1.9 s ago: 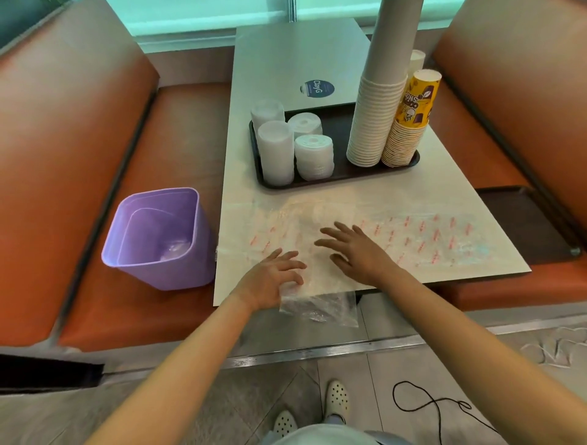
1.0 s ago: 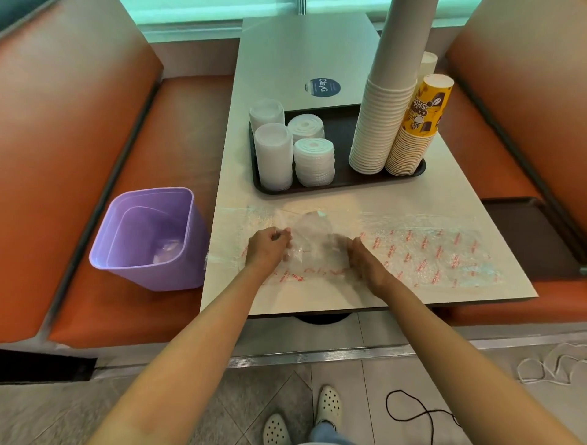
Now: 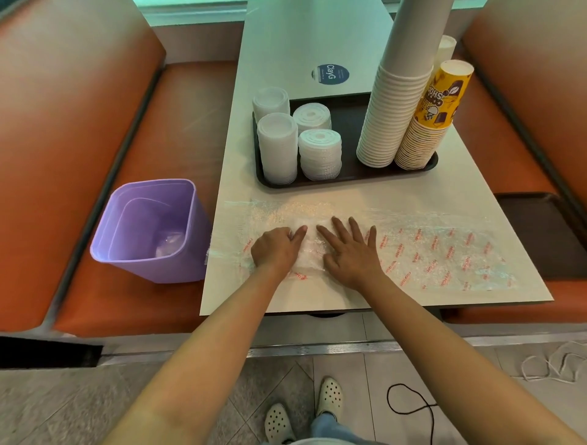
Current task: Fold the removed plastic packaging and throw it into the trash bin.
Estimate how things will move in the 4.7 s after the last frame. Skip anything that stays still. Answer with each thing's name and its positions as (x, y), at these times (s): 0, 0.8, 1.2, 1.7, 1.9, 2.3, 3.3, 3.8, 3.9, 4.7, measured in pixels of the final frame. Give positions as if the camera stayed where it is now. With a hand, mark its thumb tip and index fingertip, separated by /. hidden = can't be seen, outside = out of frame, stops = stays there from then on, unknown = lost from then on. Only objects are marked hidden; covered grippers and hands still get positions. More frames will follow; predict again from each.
small clear plastic bag: (312, 246) (316, 245) (323, 242) (328, 239) (330, 240) (317, 227) (301, 220) (306, 219) (311, 212) (331, 226)
left hand: (306, 223)/(290, 244) (317, 260)/(310, 226) (321, 264)/(311, 226) (337, 275)/(335, 235) (336, 285)/(332, 239) (314, 243)/(312, 240) (290, 222)/(280, 212) (297, 223)/(295, 215) (299, 215)/(301, 209) (326, 232)/(336, 217)
right hand: (325, 251)/(323, 222) (326, 252)/(327, 222) (340, 227)/(346, 212) (342, 231)/(344, 221) (341, 228)/(346, 217) (344, 202)/(334, 193) (310, 214)/(324, 210) (310, 210)/(319, 198) (312, 199)/(324, 183) (342, 188)/(341, 188)

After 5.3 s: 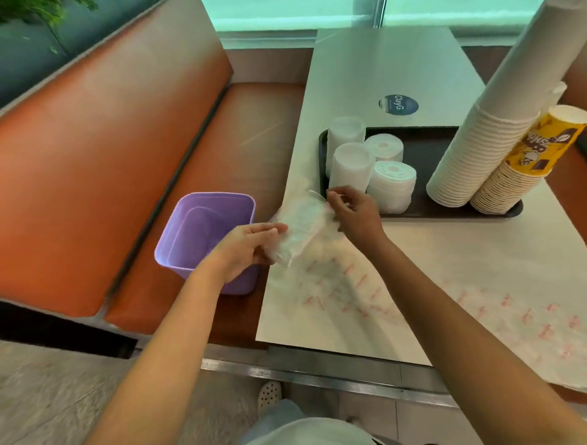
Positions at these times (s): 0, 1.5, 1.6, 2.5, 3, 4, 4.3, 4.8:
small clear plastic bag: (299, 226) (218, 251) stops
clear plastic sleeve with red print: (413, 307) (413, 307) (413, 307) (427, 302) (412, 291) (454, 280) (447, 276) (491, 250)
left hand: (275, 235)/(287, 230) (235, 189)/(237, 182) (258, 182)/(261, 174) (317, 270)/(297, 243) (299, 246)/(297, 242) (498, 237)/(485, 218) (530, 274)/(520, 248) (493, 220)/(449, 194)
right hand: (328, 194)/(325, 196) (242, 201)/(252, 190) (270, 199)/(276, 189) (402, 293)/(413, 265) (407, 292)/(418, 264) (451, 298)/(462, 271) (454, 300)/(477, 267) (474, 251)/(456, 250)

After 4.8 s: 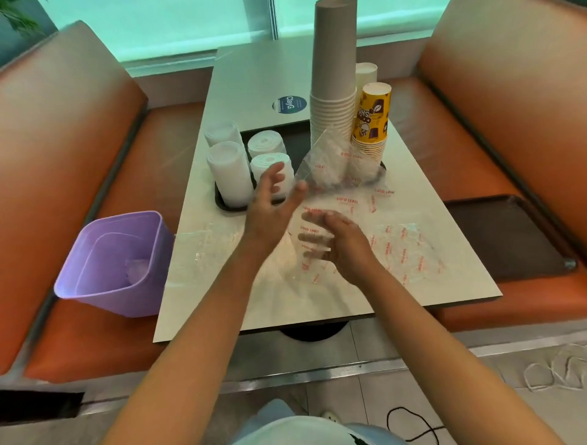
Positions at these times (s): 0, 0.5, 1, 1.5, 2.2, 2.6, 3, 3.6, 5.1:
clear plastic sleeve with red print: (353, 209) (306, 147) (291, 165) (281, 176) (299, 194) (311, 244) stops
left hand: (309, 179)/(290, 166) (279, 108)/(275, 112) (274, 141)/(283, 137) (266, 143)/(283, 152) (279, 170)/(276, 161) (306, 250)/(303, 229) (306, 252)/(302, 229) (307, 256)/(299, 229) (215, 241)/(211, 238)
right hand: (322, 210)/(307, 212) (298, 167)/(297, 157) (312, 128)/(307, 123) (325, 96)/(315, 102) (409, 163)/(412, 161) (426, 223)/(444, 203) (425, 211)/(425, 216) (410, 218)/(418, 196) (300, 257)/(305, 232)

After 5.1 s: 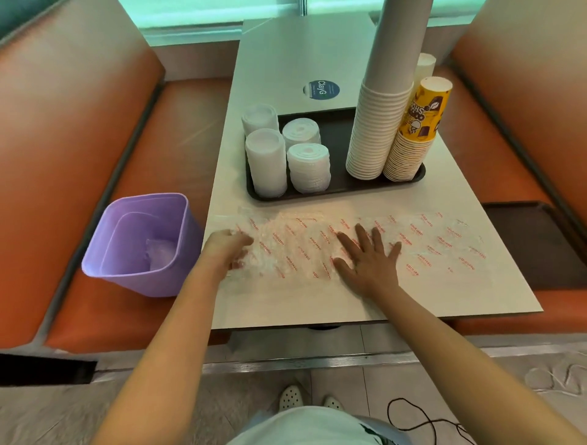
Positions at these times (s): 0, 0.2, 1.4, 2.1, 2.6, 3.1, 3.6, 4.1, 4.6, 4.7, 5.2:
clear plastic sleeve with red print: (349, 248) (350, 241) (344, 230) (379, 234) (373, 243) (378, 241) (370, 235) (381, 229) (391, 229) (387, 230) (413, 230)
left hand: (253, 235)/(249, 231) (271, 213)/(271, 200) (256, 176)/(256, 172) (376, 251)/(377, 243) (325, 238)/(317, 217) (317, 224)/(293, 215) (325, 244)/(318, 228) (359, 217)/(329, 211) (396, 251)/(348, 219) (384, 250)/(347, 220) (396, 235)/(408, 198)
right hand: (335, 256)/(340, 231) (330, 252)/(338, 224) (357, 253)/(363, 229) (369, 252)/(367, 223) (373, 233)/(372, 231) (361, 254)/(352, 227) (367, 243)/(362, 227) (378, 254)/(370, 241) (379, 254)/(371, 239) (378, 254)/(370, 240) (423, 252)/(420, 239)

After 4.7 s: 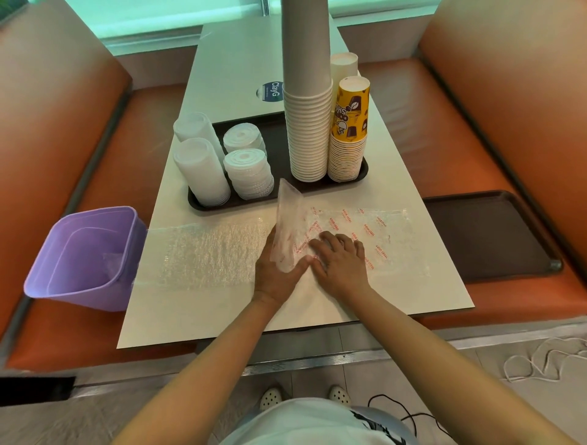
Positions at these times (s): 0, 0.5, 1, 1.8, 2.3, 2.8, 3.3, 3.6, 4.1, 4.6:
clear plastic sleeve with red print: (321, 233) (346, 231) (343, 234) (342, 232) (330, 192) (307, 255) (306, 238) (307, 240) (314, 241) (317, 214)
left hand: (314, 255)/(280, 225) (326, 238)/(334, 201) (361, 263)/(371, 227) (318, 231)/(312, 220) (312, 204)/(310, 166) (272, 265)/(284, 261) (279, 234)/(268, 255) (286, 236)/(276, 236) (307, 244)/(300, 223) (312, 222)/(299, 217)
right hand: (312, 258)/(311, 243) (360, 253)/(361, 239) (378, 249)/(369, 233) (373, 244)/(377, 224) (347, 186)/(345, 172) (342, 273)/(329, 265) (336, 233)/(338, 228) (338, 235)/(334, 228) (336, 235)/(335, 228) (335, 212)/(349, 208)

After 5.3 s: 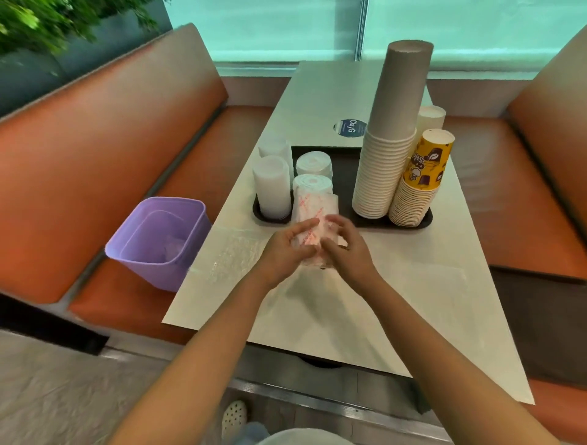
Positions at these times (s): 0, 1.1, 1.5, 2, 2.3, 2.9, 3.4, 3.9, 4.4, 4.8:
clear plastic sleeve with red print: (315, 225) (178, 249) (168, 254) stops
long plain clear plastic sleeve: (326, 280) (326, 280) (326, 280) (326, 280) (317, 277) (333, 275) (308, 252) (332, 266) (363, 282) (358, 283)
left hand: (312, 246)/(313, 217) (172, 246)/(173, 243) (170, 230)/(172, 231) (218, 243)/(222, 235) (239, 268)/(231, 251) (242, 255)/(248, 243) (209, 197)/(217, 189) (367, 262)/(375, 250) (327, 256)/(318, 235) (315, 270)/(294, 239)
right hand: (317, 242)/(319, 219) (179, 253)/(187, 243) (171, 238)/(186, 223) (258, 247)/(264, 231) (316, 293)/(324, 272) (318, 293)/(329, 272) (334, 297)/(347, 278) (408, 288)/(400, 279) (415, 288)/(421, 280) (404, 298)/(443, 290)

